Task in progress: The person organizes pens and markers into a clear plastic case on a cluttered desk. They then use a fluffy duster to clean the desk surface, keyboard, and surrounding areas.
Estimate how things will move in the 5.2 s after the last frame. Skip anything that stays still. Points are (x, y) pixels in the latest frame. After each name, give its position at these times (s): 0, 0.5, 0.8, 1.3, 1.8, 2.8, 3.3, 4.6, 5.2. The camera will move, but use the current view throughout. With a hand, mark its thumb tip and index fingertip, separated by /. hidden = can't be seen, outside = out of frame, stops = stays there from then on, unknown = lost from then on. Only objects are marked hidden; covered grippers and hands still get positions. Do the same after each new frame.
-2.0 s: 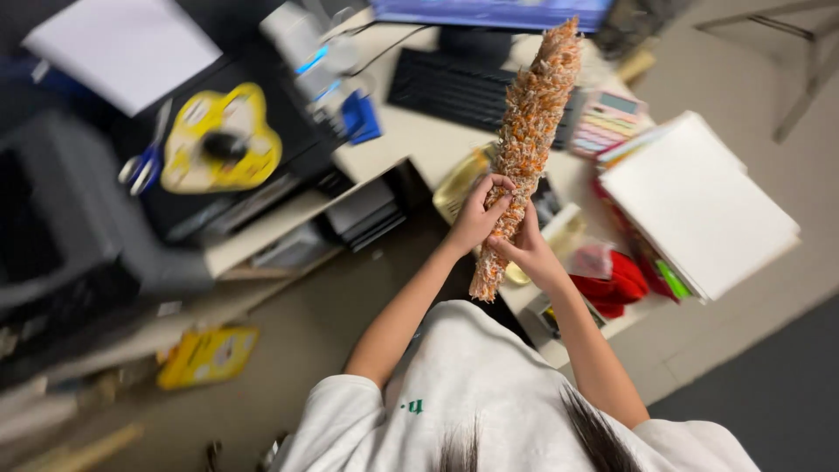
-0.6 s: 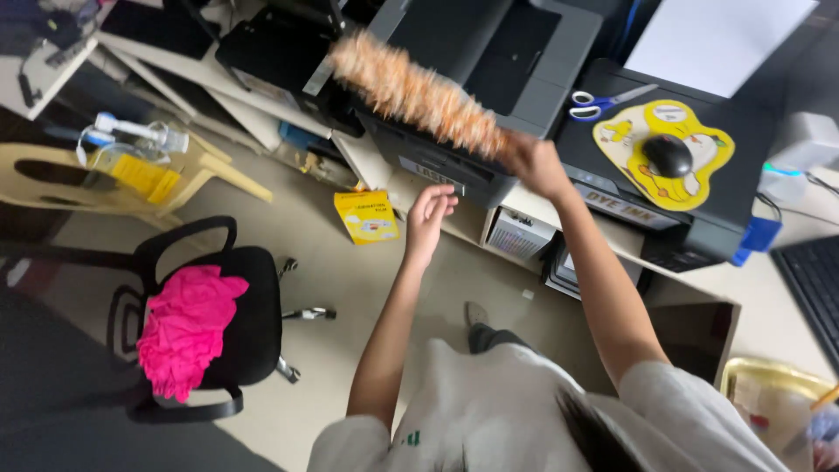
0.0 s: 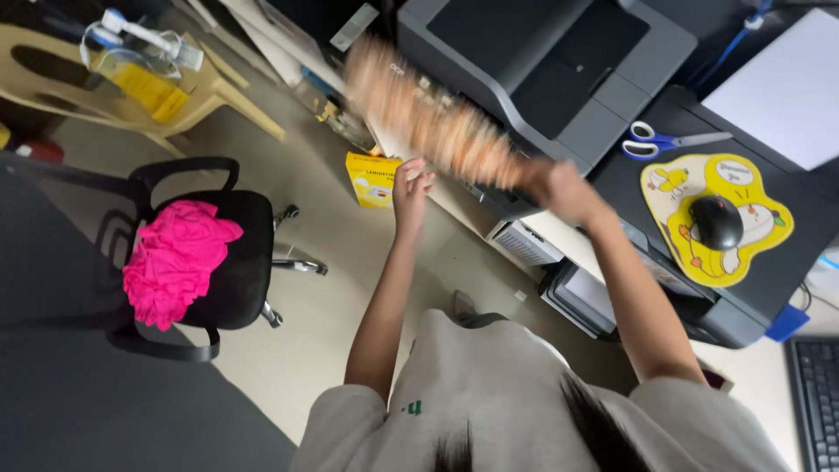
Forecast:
orange and white fluffy duster: (439, 123) (427, 147) (496, 37) (393, 62) (393, 51) outside outside outside outside
left hand: (425, 173)/(423, 160) (423, 154)/(422, 140) (404, 155)/(404, 144) (368, 150)/(373, 144) (368, 112)/(373, 108) (373, 30)/outside (350, 55)/(344, 24) (382, 133)/(390, 121) (388, 107)/(395, 97)
right hand: (536, 188)/(527, 181) (491, 203)/(484, 181) (492, 123)/(495, 108) (440, 118)/(441, 121) (419, 141)/(424, 126) outside (397, 15)/(396, 5) (425, 63)/(423, 53) (476, 69)/(483, 58)

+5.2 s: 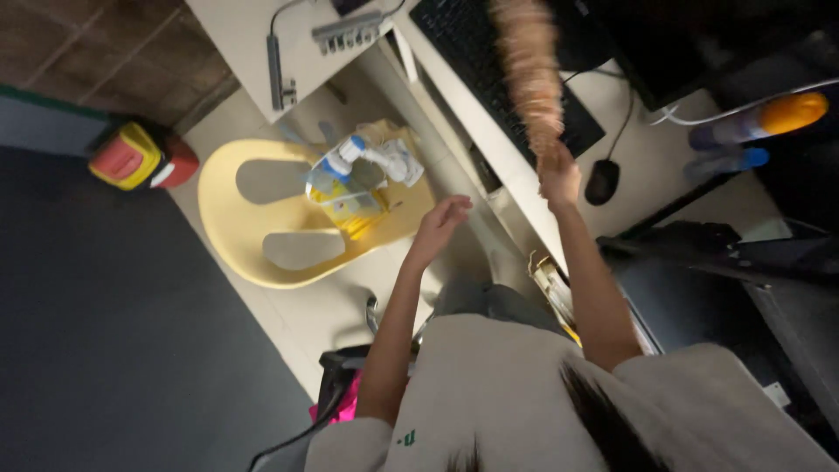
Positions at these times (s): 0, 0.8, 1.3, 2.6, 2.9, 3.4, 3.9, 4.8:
orange and white fluffy duster: (531, 71) (509, 22) (515, 15) (506, 152) (517, 156) (457, 179) (498, 47) (514, 98)
black full-size keyboard: (498, 68) (498, 68) (498, 68) (401, 118) (411, 111) (426, 79) (455, 69) (440, 114)
left hand: (462, 213)/(467, 200) (470, 184)/(476, 177) (475, 153)/(484, 147) (413, 152)/(415, 158) (421, 147)/(424, 155) (420, 121)/(418, 117) (469, 130)/(457, 114) (441, 148)/(438, 145)
right hand: (546, 154)/(550, 141) (537, 83)/(533, 68) (546, 94)/(540, 84) (520, 226)/(523, 212) (522, 234)/(526, 223) (496, 228)/(491, 215) (510, 162)/(505, 154) (534, 214)/(528, 206)

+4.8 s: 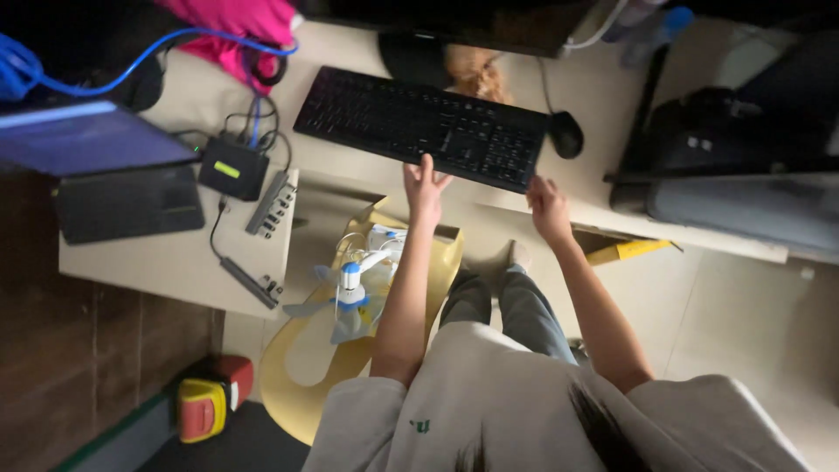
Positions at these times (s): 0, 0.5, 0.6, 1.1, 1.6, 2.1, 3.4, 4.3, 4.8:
orange and white fluffy duster: (482, 87) (515, 139) (525, 146) (513, 133) (606, 136) (586, 129) (613, 110) (694, 240) (706, 269)
black full-size keyboard: (422, 127) (376, 135) (374, 138) (384, 108) (425, 59) stops
black wired mouse: (565, 134) (565, 134) (565, 134) (565, 134) (565, 134) (654, 104) (639, 214) stops
left hand: (428, 156)/(423, 154) (385, 166)/(377, 161) (383, 168)/(380, 163) (397, 140)/(396, 141) (523, 135)/(519, 114) (548, 122)/(564, 96) (598, 87)/(615, 50) (620, 208)/(631, 208) (643, 236)/(649, 236)
right hand: (538, 190)/(528, 184) (548, 221)/(546, 208) (558, 230)/(551, 219) (547, 223)/(541, 209) (581, 238)/(594, 216) (557, 223)/(573, 203) (623, 207)/(634, 190) (650, 323)/(661, 310) (633, 309)/(649, 300)

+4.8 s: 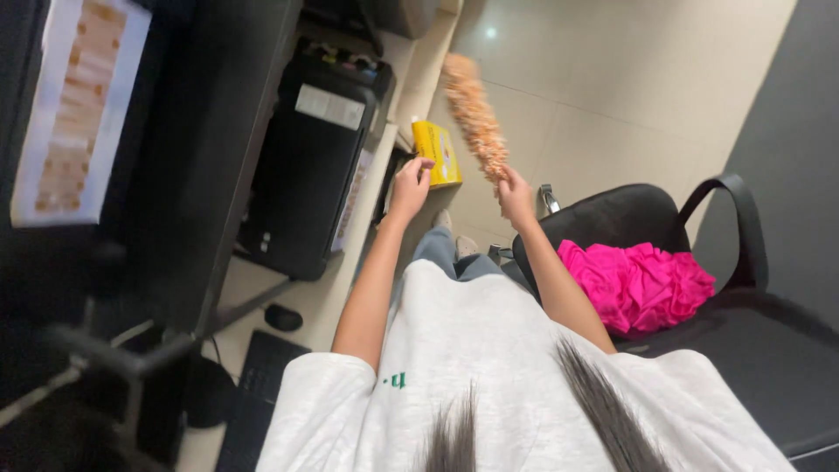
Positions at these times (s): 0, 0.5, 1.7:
orange and white fluffy duster: (476, 121) (518, 119) (406, 64)
left hand: (427, 172)/(430, 167) (474, 158)/(477, 150) (434, 151)/(434, 133)
right hand: (501, 184)/(498, 167) (545, 191)/(544, 174) (465, 169)/(465, 144)

